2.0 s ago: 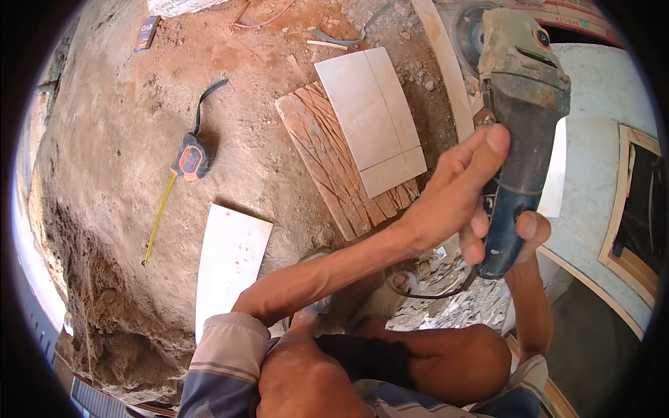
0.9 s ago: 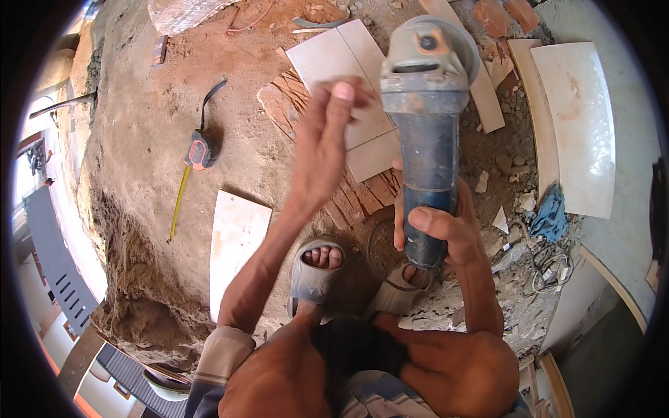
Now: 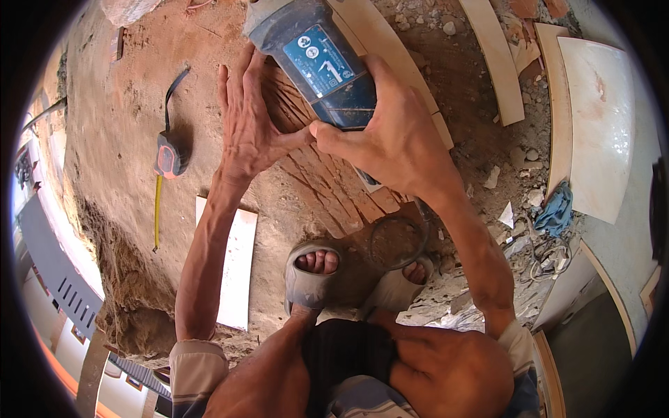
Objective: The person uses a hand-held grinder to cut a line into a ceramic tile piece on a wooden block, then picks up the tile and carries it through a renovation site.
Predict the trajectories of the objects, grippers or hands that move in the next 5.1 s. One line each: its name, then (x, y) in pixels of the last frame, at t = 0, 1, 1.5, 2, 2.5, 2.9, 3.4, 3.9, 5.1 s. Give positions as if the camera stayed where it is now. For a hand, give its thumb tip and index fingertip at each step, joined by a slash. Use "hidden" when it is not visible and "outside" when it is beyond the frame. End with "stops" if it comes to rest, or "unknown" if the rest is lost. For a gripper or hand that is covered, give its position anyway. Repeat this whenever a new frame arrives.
right hand: (316, 129)/(347, 79) (310, 112)/(340, 71) (309, 111)/(339, 68) (309, 108)/(338, 69) (309, 106)/(338, 69) (312, 105)/(338, 69) (311, 106)/(339, 70) (315, 109)/(343, 73) (326, 128)/(352, 91)

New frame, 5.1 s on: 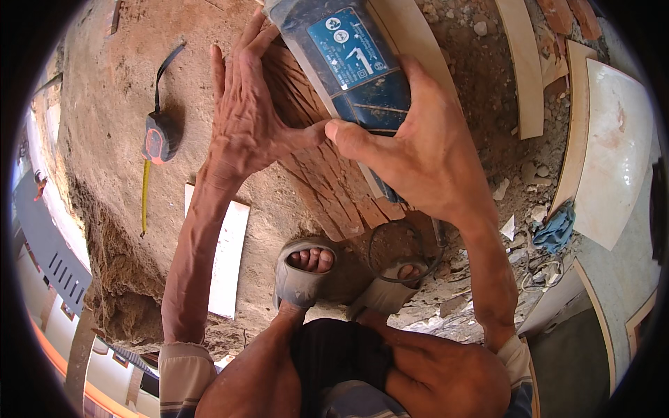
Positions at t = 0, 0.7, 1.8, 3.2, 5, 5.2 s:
blue angle grinder: (341, 49) (348, 58) (354, 68) (372, 105) (390, 145) (393, 148)
left hand: (333, 134)/(277, 25) (332, 136)/(277, 27) (327, 133)/(276, 30) (339, 134)/(276, 13) stops
right hand: (338, 129)/(370, 87) (345, 142)/(377, 96) (353, 153)/(381, 111) (367, 188)/(394, 139) (383, 224)/(409, 169) (385, 225)/(411, 172)

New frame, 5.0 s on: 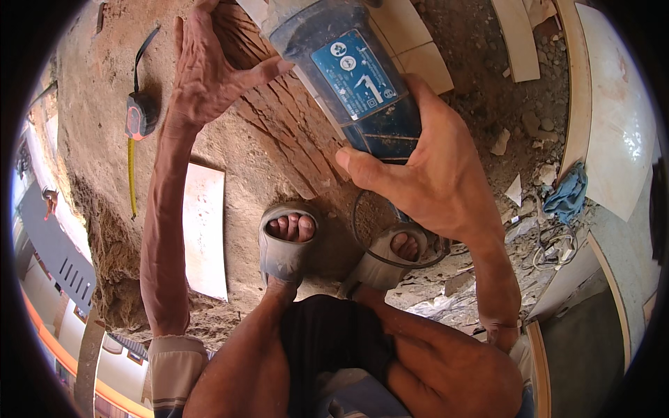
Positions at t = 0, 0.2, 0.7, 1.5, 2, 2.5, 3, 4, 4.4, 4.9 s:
blue angle grinder: (345, 73) (350, 77) (352, 86) (366, 102) (371, 111) (380, 120) (385, 129) (395, 147) (403, 162) (419, 149)
left hand: (283, 80)/outside (285, 77)/outside (278, 65)/outside (278, 68)/outside (276, 63)/outside unknown
right hand: (341, 158)/(378, 105) (345, 161)/(381, 109) (351, 168)/(385, 116) (365, 180)/(392, 127) (370, 190)/(398, 131) (376, 196)/(404, 139) (380, 203)/(408, 148) (390, 219)/(418, 161) (400, 231)/(424, 171) (408, 226)/(433, 159)

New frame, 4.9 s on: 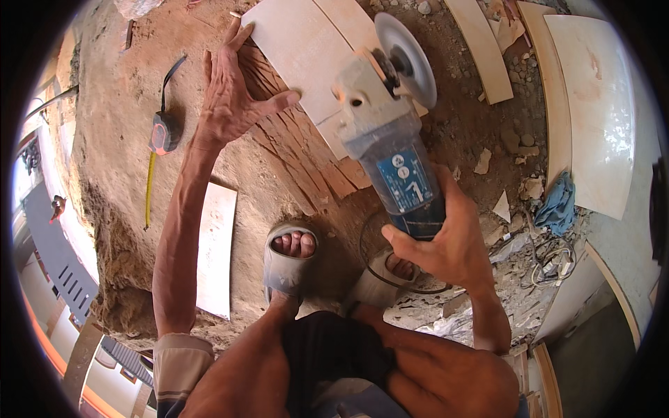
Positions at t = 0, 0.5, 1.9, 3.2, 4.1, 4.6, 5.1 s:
blue angle grinder: (395, 165) (293, 43) (295, 33) (288, 19) (288, 27) (294, 30) (294, 32)
right hand: (388, 229)/(409, 174) (290, 100)/(321, 63) (288, 85)/(320, 56) (277, 67)/(303, 62) (284, 79)/(309, 71) (286, 83)/(315, 74) (288, 88)/(316, 77)

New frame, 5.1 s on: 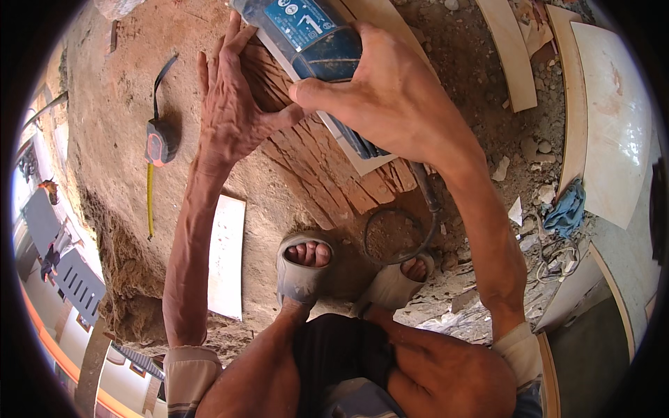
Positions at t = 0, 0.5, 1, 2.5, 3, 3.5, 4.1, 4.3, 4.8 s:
blue angle grinder: (307, 29) (311, 36) (311, 34) (322, 47) (328, 50) (329, 53) (333, 55) (333, 56) (338, 60)
left hand: (310, 122)/(249, 32) (308, 115)/(250, 33) (308, 119)/(250, 30) (308, 110)/(256, 30) (296, 103)/(251, 34) (304, 111)/(251, 34) (299, 106)/(243, 32) (301, 106)/(240, 31) (310, 107)/(259, 32)
right hand: (304, 100)/(334, 83) (312, 103)/(349, 110) (310, 107)/(339, 89) (319, 123)/(346, 98) (327, 126)/(347, 104) (324, 125)/(353, 114) (331, 131)/(356, 110) (331, 132)/(357, 110) (340, 136)/(365, 107)

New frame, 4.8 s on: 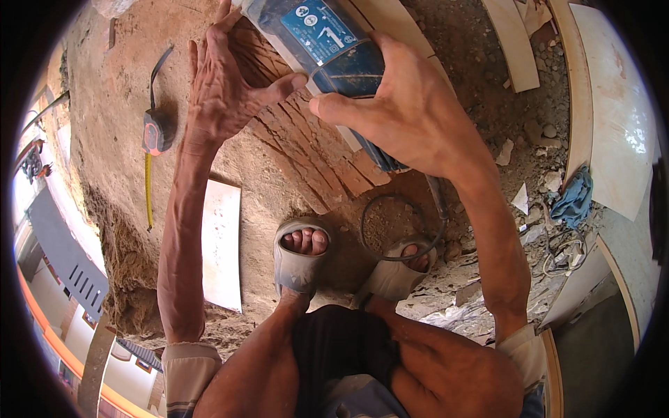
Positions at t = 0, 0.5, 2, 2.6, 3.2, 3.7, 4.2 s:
blue angle grinder: (323, 38) (326, 41) (335, 54) (340, 61) (346, 68) (350, 73) (356, 81)
left hand: (302, 89)/(250, 19) (295, 87)/(241, 25) (307, 94)/(239, 3) (305, 86)/(238, 3) (299, 87)/(234, 7) (299, 87)/(231, 7) (306, 85)/(236, 3)
right hand: (327, 111)/(355, 84) (325, 117)/(353, 89) (337, 126)/(363, 94) (343, 135)/(370, 99) (347, 143)/(374, 106) (351, 148)/(377, 109) (355, 155)/(383, 112)

